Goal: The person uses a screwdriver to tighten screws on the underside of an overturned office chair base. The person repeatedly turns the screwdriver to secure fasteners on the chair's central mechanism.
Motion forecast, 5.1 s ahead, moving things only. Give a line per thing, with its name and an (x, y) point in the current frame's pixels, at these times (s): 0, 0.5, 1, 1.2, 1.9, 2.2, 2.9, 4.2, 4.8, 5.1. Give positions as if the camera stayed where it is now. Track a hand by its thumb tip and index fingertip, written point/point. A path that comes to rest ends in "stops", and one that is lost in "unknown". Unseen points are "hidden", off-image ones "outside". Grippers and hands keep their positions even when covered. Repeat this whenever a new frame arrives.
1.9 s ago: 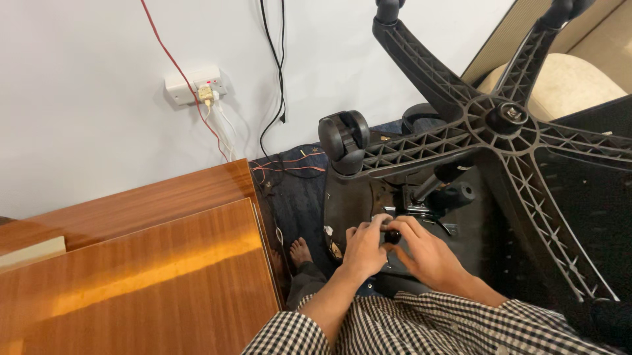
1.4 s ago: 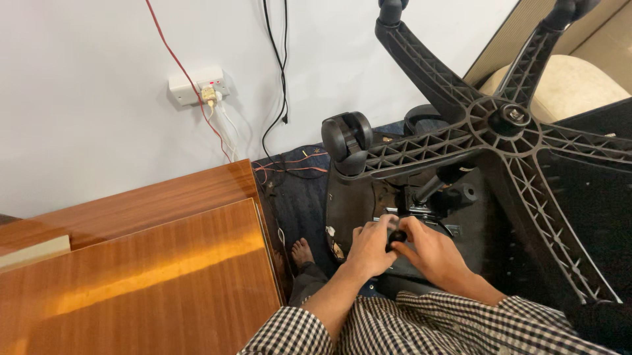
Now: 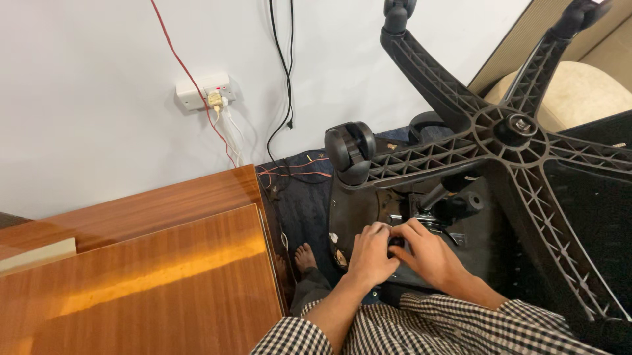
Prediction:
left hand: (393, 257)/(389, 235) (395, 253)/(389, 216) (392, 250)/(394, 230) (392, 255)/(389, 232) (397, 257)/(392, 238) (387, 247)/(386, 232) (395, 256)/(391, 234) (392, 257)/(394, 232) (385, 256)/(386, 227) (390, 253)/(391, 235)

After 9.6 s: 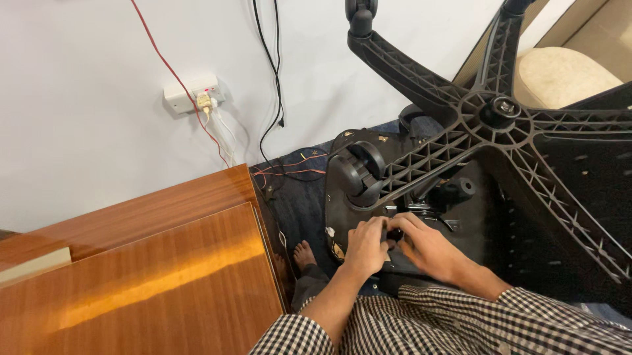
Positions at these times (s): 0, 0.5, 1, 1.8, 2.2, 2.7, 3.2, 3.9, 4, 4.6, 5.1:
left hand: (390, 243)/(389, 226) (397, 251)/(391, 215) (393, 253)/(388, 217) (392, 253)/(388, 225) (388, 257)/(386, 232) (387, 254)/(384, 234) (385, 252)/(384, 224) (391, 256)/(387, 231) (388, 252)/(387, 230) (394, 252)/(391, 229) (397, 255)/(394, 227)

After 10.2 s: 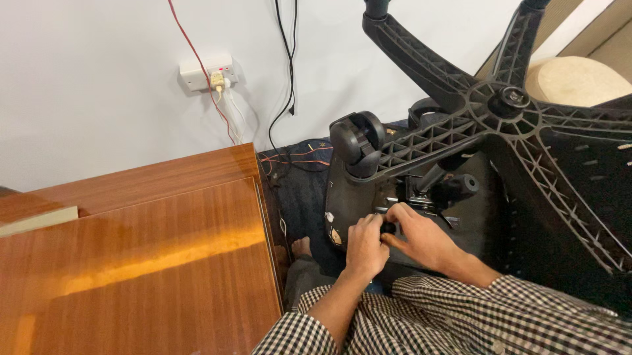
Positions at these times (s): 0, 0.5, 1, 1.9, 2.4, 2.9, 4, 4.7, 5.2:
black-handled screwdriver: (388, 228) (391, 231) (397, 235) (402, 233) (402, 235) (399, 240) (391, 240) (395, 238) (399, 235)
left hand: (384, 240)/(384, 221) (391, 241)/(386, 221) (393, 245)/(392, 215) (397, 253)/(394, 224) (393, 248)/(398, 222) (391, 253)/(395, 222) (392, 251)/(388, 230) (391, 249)/(391, 227) (399, 248)/(394, 216)
right hand: (386, 239)/(391, 220) (396, 243)/(389, 222) (394, 244)/(391, 223) (401, 243)/(407, 225) (398, 248)/(403, 226) (397, 254)/(393, 230) (397, 253)/(389, 235) (395, 252)/(397, 228) (401, 247)/(398, 225)

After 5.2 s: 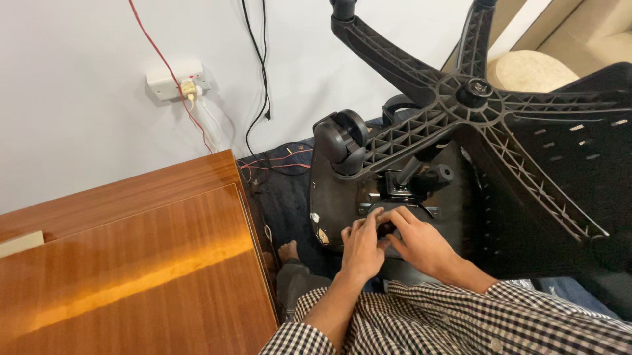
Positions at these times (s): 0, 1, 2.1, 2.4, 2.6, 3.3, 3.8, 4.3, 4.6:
left hand: (386, 242)/(379, 211) (377, 241)/(378, 219) (379, 244)/(381, 220) (379, 245)/(377, 220) (383, 242)/(375, 218) (380, 244)/(374, 215) (375, 241)/(377, 218) (375, 240)/(371, 214) (369, 240)/(376, 219)
right hand: (388, 240)/(383, 218) (380, 245)/(379, 223) (382, 241)/(391, 221) (381, 241)/(387, 223) (383, 238)/(380, 220) (380, 238)/(380, 219) (377, 243)/(382, 224) stops

